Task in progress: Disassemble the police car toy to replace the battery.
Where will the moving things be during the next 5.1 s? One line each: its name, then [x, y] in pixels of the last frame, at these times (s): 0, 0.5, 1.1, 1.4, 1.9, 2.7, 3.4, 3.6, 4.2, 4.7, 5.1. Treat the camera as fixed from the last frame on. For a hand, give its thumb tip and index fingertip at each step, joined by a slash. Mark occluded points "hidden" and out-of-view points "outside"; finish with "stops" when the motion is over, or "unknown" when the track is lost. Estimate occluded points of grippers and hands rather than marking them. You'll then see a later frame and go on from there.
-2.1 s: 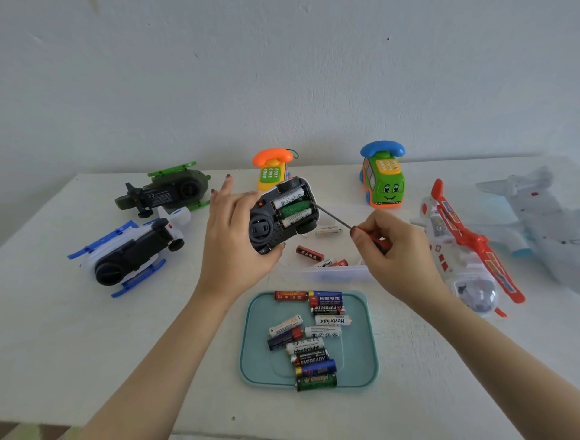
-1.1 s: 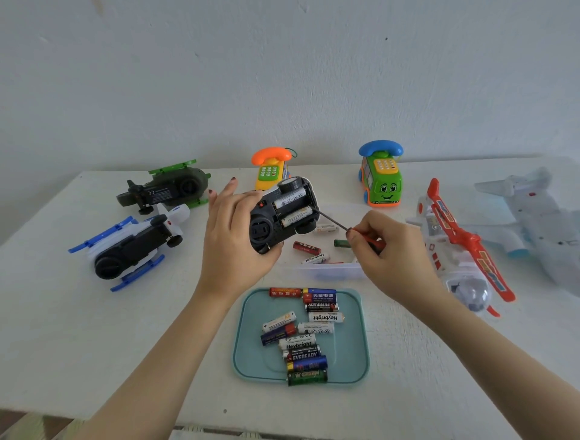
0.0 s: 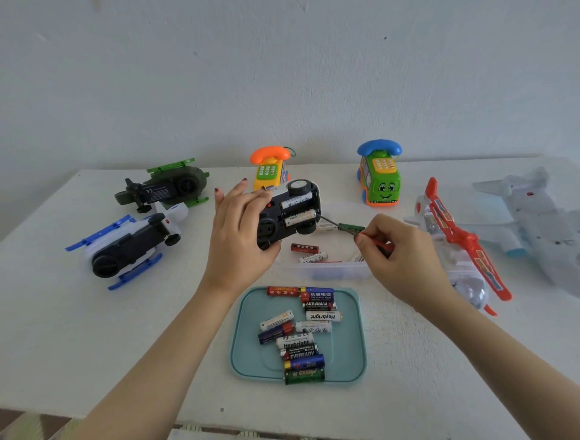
toy police car: [285, 213] [288, 213] [294, 207] [293, 207] [292, 209] [295, 212] [308, 216] [306, 215] [292, 200] [288, 206] [292, 207]
red-handled screwdriver: [372, 240] [370, 237] [352, 241] [346, 243] [323, 251] [337, 245] [357, 238] [356, 237] [366, 212] [359, 216] [355, 230]
white battery: [300, 218] [301, 219] [310, 209] [307, 209] [305, 212] [306, 222] [316, 237] [307, 257] stops
white battery: [296, 201] [301, 203] [305, 191] [301, 191] [300, 194] [305, 207] [302, 197] [300, 194] [297, 186] [294, 191] [299, 193]
left hand: [276, 228]/[264, 191] [273, 226]/[270, 188] [285, 223]/[272, 185] [286, 227]/[268, 187] [280, 222]/[272, 191] [274, 219]/[279, 195] [285, 213]/[302, 204] [278, 212]/[297, 200] [292, 225]/[266, 186] [286, 230]/[266, 192] [287, 228]/[269, 191]
right hand: [358, 237]/[367, 248] [359, 226]/[360, 240] [336, 234]/[346, 248] [331, 235]/[340, 247] [321, 247]/[323, 251] [329, 240]/[338, 249] [342, 227]/[348, 237] [345, 229]/[350, 236] [352, 204]/[358, 212] [346, 208]/[353, 219] [341, 224]/[348, 236]

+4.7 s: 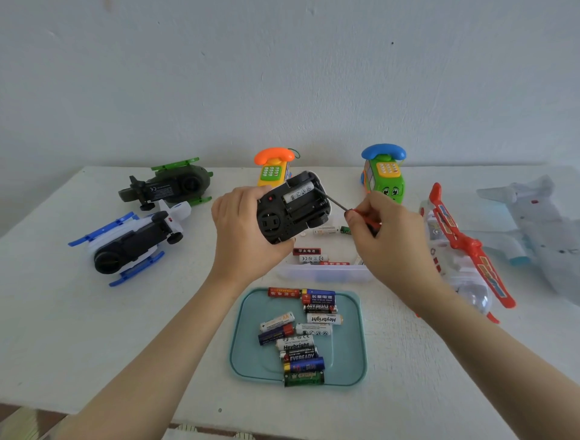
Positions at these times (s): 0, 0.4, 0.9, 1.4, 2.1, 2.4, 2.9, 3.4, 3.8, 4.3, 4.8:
toy police car: [292, 208] [295, 209] [299, 207] [295, 205] [292, 209] [293, 209] [289, 198] [219, 224] [190, 267] [191, 293] [184, 303]
red-handled screwdriver: [362, 220] [358, 233] [341, 234] [339, 242] [370, 223] [372, 234] [366, 241] [305, 263] [242, 336] [235, 345] [235, 345]
white battery: [298, 192] [303, 194] [305, 192] [302, 192] [305, 198] [309, 217] [311, 255] hidden hidden hidden hidden
left hand: [289, 232]/[270, 193] [290, 229]/[272, 192] [299, 228]/[276, 192] [291, 227]/[272, 194] [277, 227]/[278, 190] [276, 230]/[279, 190] [284, 223]/[260, 188] [245, 247]/[194, 225] [218, 287]/[162, 242] [211, 298]/[170, 255] [190, 328]/[164, 252]
right hand: [349, 211]/[357, 222] [345, 227]/[351, 239] [327, 225]/[336, 235] [332, 237]/[341, 247] [357, 216]/[364, 226] [353, 228]/[358, 238] [353, 236]/[354, 239] [300, 253]/[301, 258] [240, 311]/[257, 315] [265, 319]/[260, 317] [264, 311]/[256, 308]

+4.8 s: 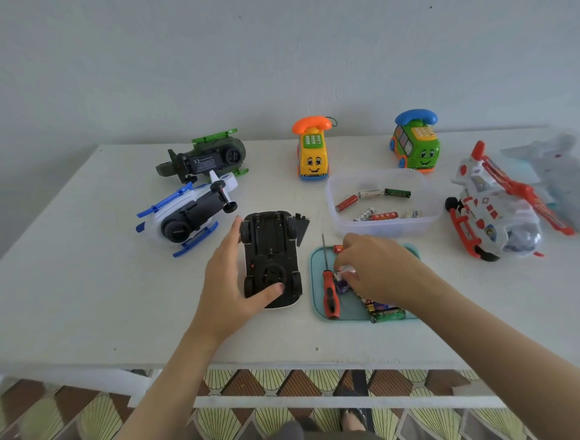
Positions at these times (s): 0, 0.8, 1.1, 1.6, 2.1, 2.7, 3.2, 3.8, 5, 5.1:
white battery: [345, 271] [275, 230] [269, 235] [271, 234] [269, 234] stops
dark blue and red battery: [343, 286] [343, 286] [343, 286] [343, 286] [343, 286] [339, 246] [293, 224] [283, 233] stops
left hand: [283, 280]/[242, 215] [279, 290]/[246, 216] [279, 291]/[246, 219] [281, 291]/[244, 220] [279, 295]/[244, 220] stops
right hand: [341, 262]/[328, 263] [275, 219]/[277, 213] [268, 223]/[272, 220] [282, 237]/[279, 225] [324, 230]/[310, 215] [331, 249]/[330, 245] [287, 228]/[284, 221] [278, 250]/[276, 237] [308, 248]/[299, 241] [337, 274]/[322, 271]

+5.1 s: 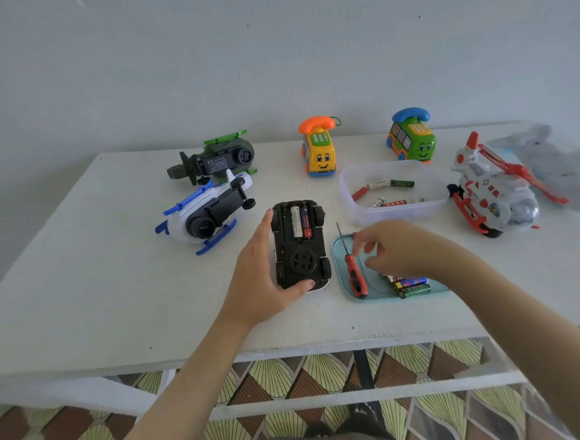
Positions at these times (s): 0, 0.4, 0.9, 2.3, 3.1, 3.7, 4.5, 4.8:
toy police car: [301, 246] [301, 247] [301, 247] [299, 245] [272, 253] [272, 251] [273, 251] [279, 246]
white battery: [296, 221] [297, 223] [297, 222] [296, 219] [265, 230] [265, 228] [265, 229] [273, 223]
dark blue and red battery: [306, 221] [307, 222] [307, 223] [304, 218] [274, 229] [275, 226] [275, 227] [282, 222]
white battery: [390, 267] [386, 261] [360, 236] [285, 221] [252, 233] [251, 231] [252, 232] [260, 226]
black battery cover: hidden hidden hidden hidden [307, 225] [312, 223] [308, 198] [297, 179]
left hand: [312, 279]/[272, 209] [313, 280]/[272, 210] [312, 280]/[271, 209] [310, 278]/[271, 209] [286, 287]/[241, 216] [285, 285]/[243, 213] [284, 285]/[242, 214] [294, 279]/[250, 210]
right hand: [366, 256]/[350, 255] [377, 255]/[375, 260] [355, 225]/[357, 224] [288, 234]/[316, 196] [301, 181]/[292, 190] [313, 198]/[312, 195] [316, 176]/[316, 174] [303, 169]/[301, 170]

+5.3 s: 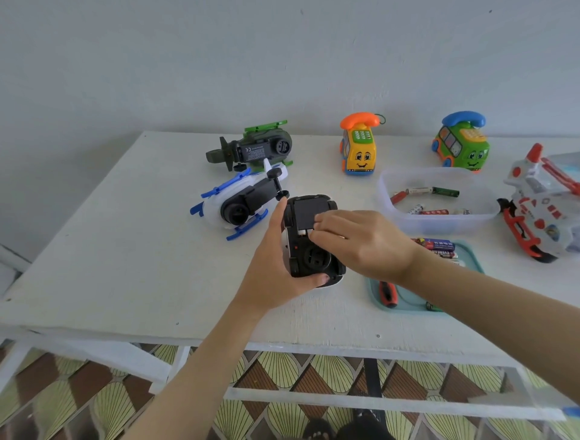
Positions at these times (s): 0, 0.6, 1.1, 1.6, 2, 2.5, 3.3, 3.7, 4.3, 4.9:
tiny screw: hidden hidden hidden hidden hidden [362, 211] [354, 206] [326, 234] [323, 235] [320, 235]
right hand: [323, 231]/[321, 235] [318, 234]/[313, 235] [321, 235]/[318, 237] [323, 242]/[310, 231] [345, 188]/[338, 181] [360, 202]/[364, 203] [348, 194]/[353, 197] [320, 222]/[324, 230] [322, 233]/[327, 234] [324, 229]/[326, 230]

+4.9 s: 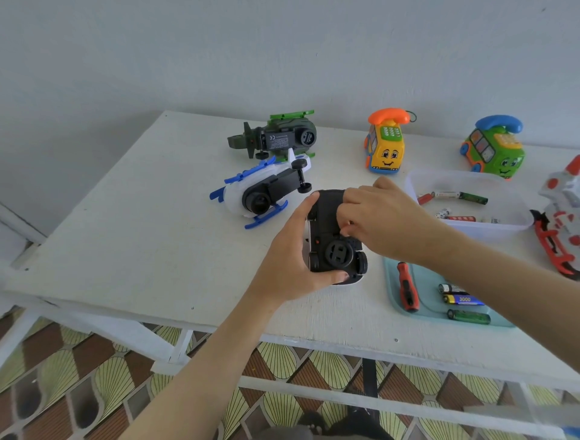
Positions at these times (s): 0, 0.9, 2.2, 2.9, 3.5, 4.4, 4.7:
red-handled screwdriver: [406, 279] [405, 277] [397, 195] [394, 196] [394, 198] [395, 204] [396, 205]
right hand: [347, 226]/[350, 227] [391, 280]/[411, 263] [402, 175]/[405, 161] [399, 181]/[401, 165] [398, 184]/[399, 167] [398, 192]/[401, 174] [399, 192]/[402, 175]

